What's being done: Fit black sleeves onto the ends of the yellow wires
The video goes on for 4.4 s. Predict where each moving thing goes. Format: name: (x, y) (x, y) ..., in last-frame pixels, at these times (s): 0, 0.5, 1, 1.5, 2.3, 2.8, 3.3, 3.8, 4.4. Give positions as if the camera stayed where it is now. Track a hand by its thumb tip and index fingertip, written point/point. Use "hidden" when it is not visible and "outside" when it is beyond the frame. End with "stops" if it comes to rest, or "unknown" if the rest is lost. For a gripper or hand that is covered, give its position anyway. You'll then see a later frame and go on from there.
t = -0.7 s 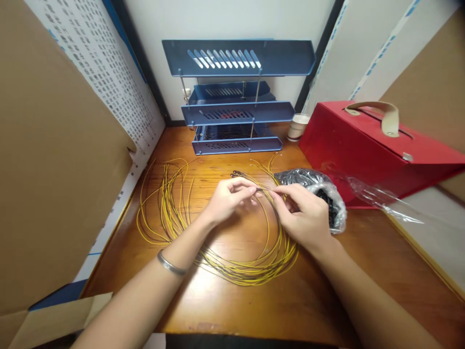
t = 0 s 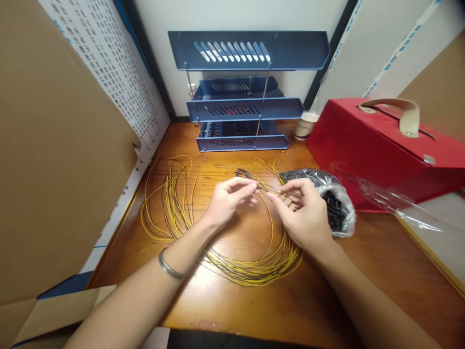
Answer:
small black sleeve: (259, 188) (267, 181) (267, 181) (265, 187) (262, 193) (263, 193) (265, 190) (264, 192) (261, 194)
left hand: (259, 186)/(256, 184) (258, 189)/(261, 180) (260, 193)/(262, 178) (263, 200)/(264, 178) (269, 209)/(266, 176) (267, 208)/(265, 179) (263, 199)/(264, 176) (263, 207)/(264, 181) (263, 195)/(257, 192)
right hand: (270, 194)/(278, 191) (281, 188)/(278, 191) (282, 189)/(279, 191) (276, 192)/(272, 189) (264, 198)/(259, 193) (266, 197)/(261, 192) (270, 194)/(263, 190) (270, 195)/(264, 194) (266, 198)/(259, 195)

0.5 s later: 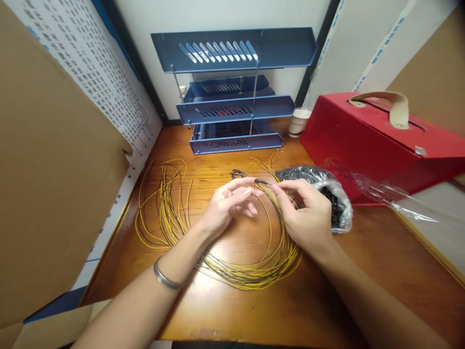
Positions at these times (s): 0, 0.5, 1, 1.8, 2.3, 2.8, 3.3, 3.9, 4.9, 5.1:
small black sleeve: (262, 182) (262, 182) (260, 188) (257, 195) (258, 195) (260, 192) (259, 193) (256, 196) (254, 195) (249, 190)
left hand: (253, 191)/(256, 182) (255, 195)/(257, 179) (259, 202)/(259, 179) (264, 211)/(260, 177) (262, 210)/(259, 180) (257, 202)/(258, 178) (259, 209)/(258, 182) (258, 197)/(253, 194) (255, 193)/(250, 196) (250, 188)/(246, 190)
right hand: (277, 188)/(274, 191) (278, 189)/(274, 191) (272, 193)/(268, 190) (260, 199)/(254, 195) (261, 198)/(256, 194) (266, 195)/(258, 192) (265, 197)/(259, 195) (262, 199)/(254, 197) (264, 200)/(259, 199) (267, 197)/(263, 199)

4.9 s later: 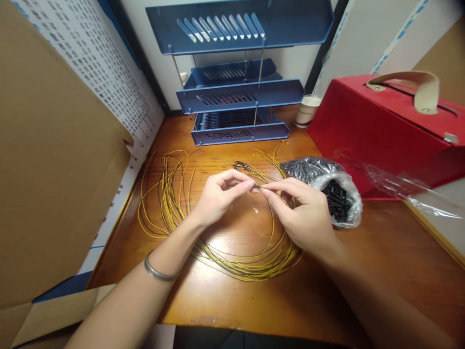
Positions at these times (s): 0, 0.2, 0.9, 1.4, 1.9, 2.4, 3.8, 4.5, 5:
right hand: (266, 191)/(261, 191) (269, 189)/(265, 191) (270, 188)/(266, 191) (267, 190)/(264, 193) (267, 191)/(263, 193) (270, 189)/(265, 192) (261, 189)/(261, 197) (266, 188)/(268, 200) (267, 187)/(267, 194)

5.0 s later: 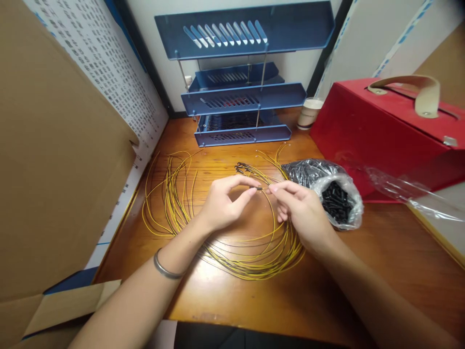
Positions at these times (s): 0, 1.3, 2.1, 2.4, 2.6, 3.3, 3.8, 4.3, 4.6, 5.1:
small black sleeve: (259, 188) (256, 193) (258, 189) (258, 186) (271, 171) (256, 192) (248, 184) (237, 173) stops
single yellow wire: (272, 234) (270, 228) (272, 231) (272, 231) (271, 226) (265, 236) (261, 232) stops
left hand: (256, 191)/(260, 188) (255, 199)/(259, 196) (253, 194)/(259, 190) (255, 194)/(256, 183) (259, 191)/(253, 198) (258, 183)/(263, 190) (249, 181)/(259, 184) (236, 170)/(240, 177) (237, 167)/(241, 172) (239, 168)/(245, 168)
right hand: (269, 188)/(268, 195) (263, 193)/(262, 198) (264, 192)/(265, 197) (266, 189)/(267, 193) (274, 183)/(275, 182) (255, 200)/(249, 198) (257, 200)/(251, 198) (254, 201)/(255, 201) (252, 201)/(259, 198) (253, 200)/(250, 201)

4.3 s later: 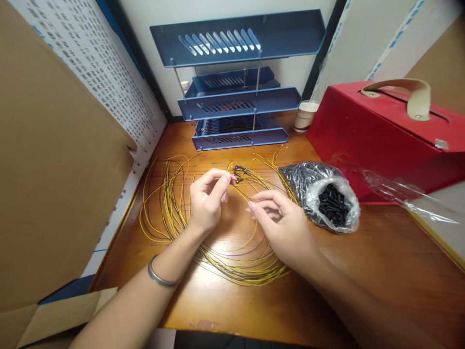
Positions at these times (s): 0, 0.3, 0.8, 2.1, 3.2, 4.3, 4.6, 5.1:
small black sleeve: (232, 177) (233, 176) (235, 177) (239, 181) (246, 189) (233, 219) (227, 230) (234, 214)
single yellow wire: (254, 235) (251, 234) (255, 235) (257, 239) (260, 242) (255, 257) stops
left hand: (231, 175)/(236, 181) (232, 172)/(237, 176) (235, 172)/(241, 172) (240, 173)/(244, 184) (249, 184)/(255, 190) (251, 185)/(248, 173) (238, 175)/(239, 171) (232, 178)/(234, 169)
right hand: (250, 205)/(251, 205) (248, 205)/(255, 202) (249, 204)/(247, 206) (249, 201)/(244, 207) (251, 203)/(246, 211) (238, 224)/(228, 222) (233, 236)/(226, 238) (238, 222)/(233, 224)

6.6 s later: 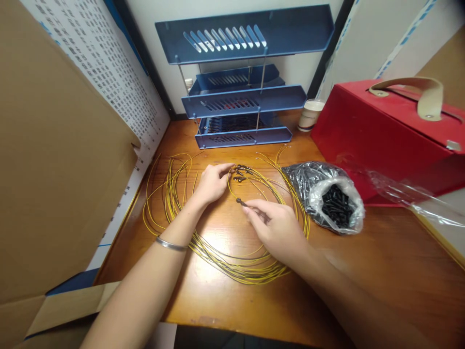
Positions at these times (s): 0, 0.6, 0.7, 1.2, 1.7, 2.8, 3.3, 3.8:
small black sleeve: (240, 202) (246, 203) (247, 203) (240, 199) (242, 202) (252, 191) (251, 185) (252, 186)
single yellow wire: (258, 249) (259, 248) (259, 248) (259, 236) (260, 233) (257, 230) (253, 226) (250, 224)
left hand: (229, 174)/(236, 165) (247, 199)/(250, 196) (249, 208)/(252, 204) (241, 203)/(242, 203) (244, 208)/(241, 206) (252, 194)/(252, 190) (258, 191)/(256, 184) (258, 191)/(255, 185)
right hand: (246, 210)/(241, 212) (252, 209)/(248, 214) (254, 208)/(248, 212) (257, 203)/(254, 207) (257, 205)/(254, 208) (258, 201)/(252, 202) (258, 202)/(251, 203) (255, 202)/(249, 205)

